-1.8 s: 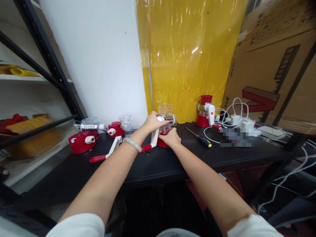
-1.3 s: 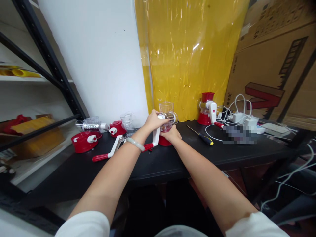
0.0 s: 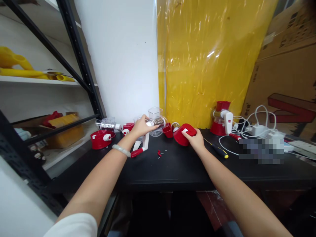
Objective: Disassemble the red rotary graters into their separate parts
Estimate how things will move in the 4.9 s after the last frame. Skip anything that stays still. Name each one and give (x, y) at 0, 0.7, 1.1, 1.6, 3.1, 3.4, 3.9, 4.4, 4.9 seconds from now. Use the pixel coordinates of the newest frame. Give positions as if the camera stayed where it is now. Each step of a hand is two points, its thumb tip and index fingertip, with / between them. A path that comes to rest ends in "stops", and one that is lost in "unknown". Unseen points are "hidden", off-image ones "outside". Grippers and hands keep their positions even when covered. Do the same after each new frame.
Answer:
red grater base: (184, 134) (200, 128) (201, 128) (200, 128) (193, 154) (180, 149) (177, 148) (179, 150) (180, 150)
clear plastic grater housing: (156, 122) (176, 136) (176, 139) (176, 138) (172, 127) (173, 118) (178, 123) (180, 124) (182, 125)
white crank handle with red grip: (145, 143) (156, 145) (157, 148) (157, 148) (158, 146) (158, 141) (165, 149) (167, 151) (169, 152)
metal grater drum with white ends: (157, 122) (176, 137) (177, 141) (176, 141) (172, 128) (174, 120) (179, 124) (181, 126) (184, 129)
left hand: (158, 127)/(149, 121) (173, 139)/(171, 131) (172, 140)/(172, 135) (169, 140)/(169, 133) (173, 134)/(167, 126) (174, 125)/(166, 117) (182, 130)/(170, 122) unknown
right hand: (183, 133)/(191, 130) (198, 127)/(211, 125) (199, 127)/(211, 125) (198, 127)/(211, 126) (189, 154)/(192, 143) (176, 147)/(183, 139) (172, 147)/(180, 138) (176, 146)/(181, 135) (176, 146)/(179, 138)

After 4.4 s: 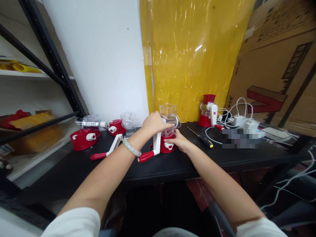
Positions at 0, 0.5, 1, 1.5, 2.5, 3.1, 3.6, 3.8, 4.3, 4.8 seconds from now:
white crank handle with red grip: (155, 145) (158, 146) (161, 146) (151, 137) (144, 135) (144, 134) (143, 135) (147, 136) (147, 137) (135, 137)
right hand: (165, 140)/(169, 129) (164, 140)/(168, 132) (164, 141)/(168, 133) (164, 141)/(166, 131) (169, 129)/(165, 125) (169, 129)/(166, 126) (169, 129)/(166, 125) (169, 129)/(166, 125) (171, 129)/(168, 125) (176, 129)/(174, 125)

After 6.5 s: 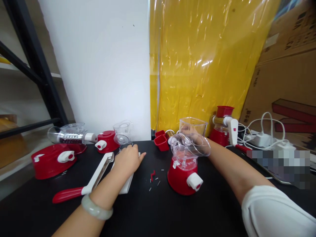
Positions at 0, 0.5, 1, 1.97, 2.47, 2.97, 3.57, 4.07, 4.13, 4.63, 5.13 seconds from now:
red grater base: (183, 177) (183, 177) (185, 176) (189, 175) (187, 175) (186, 174) (185, 174) (184, 172) (185, 169) (152, 157) (95, 177)
clear plastic grater housing: (190, 142) (190, 142) (190, 142) (189, 142) (188, 143) (187, 140) (185, 141) (204, 143) (206, 141) (197, 152) (190, 160)
left hand: (144, 153)/(136, 151) (153, 151)/(151, 147) (179, 177)/(173, 153) (184, 180)/(175, 174) (179, 178)/(174, 173) unknown

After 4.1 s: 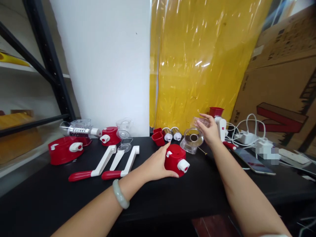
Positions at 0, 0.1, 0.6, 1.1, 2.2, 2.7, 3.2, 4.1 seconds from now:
red grater base: (175, 160) (176, 158) (150, 146) (104, 159) (111, 127) (95, 115) (108, 123) (107, 124)
clear plastic grater housing: (193, 137) (195, 135) (186, 143) (180, 149) stops
left hand: (179, 176)/(172, 141) (180, 178)/(172, 141) (152, 157)/(145, 125) (100, 173)/(103, 139) (118, 137)/(106, 126) (106, 122)/(84, 116) (115, 128)/(99, 123) (115, 131)/(97, 125)
right hand: (197, 120)/(201, 114) (198, 121)/(202, 114) (186, 134)/(189, 122) (178, 141)/(178, 128) (114, 137)/(122, 119) (110, 168)/(101, 161) (116, 183)/(103, 188) (115, 187)/(102, 194)

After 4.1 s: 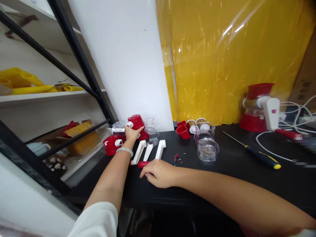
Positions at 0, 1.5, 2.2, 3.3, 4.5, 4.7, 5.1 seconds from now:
left hand: (143, 128)/(129, 125) (139, 128)/(130, 126) (140, 128)/(133, 126) (141, 127)/(132, 125) (145, 131)/(139, 132) unknown
right hand: (148, 175)/(140, 179) (147, 177)/(140, 181) (147, 178)/(140, 181) (148, 177)/(141, 181) (145, 166)/(138, 168) (162, 132)/(156, 129) (200, 136)/(201, 122)

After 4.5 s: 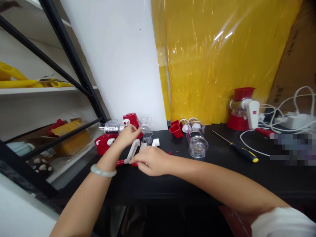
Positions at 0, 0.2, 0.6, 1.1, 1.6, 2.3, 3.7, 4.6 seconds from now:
clear plastic grater housing: (197, 141) (197, 141) (197, 138) (175, 119) (157, 126) (155, 128) (154, 124) (154, 124)
white crank handle with red grip: (154, 145) (154, 145) (154, 145) (154, 145) (154, 145) (154, 145) (148, 135) (152, 132)
screwdriver with black and yellow handle: (235, 146) (235, 146) (235, 146) (235, 146) (235, 146) (235, 146) (212, 110) (198, 127)
right hand: (139, 163)/(132, 165) (156, 130)/(150, 127) (192, 134)/(193, 121) (172, 111)/(176, 96) (154, 124)/(157, 112) (151, 123)/(154, 114) (212, 115)/(215, 112) (198, 133)/(200, 134)

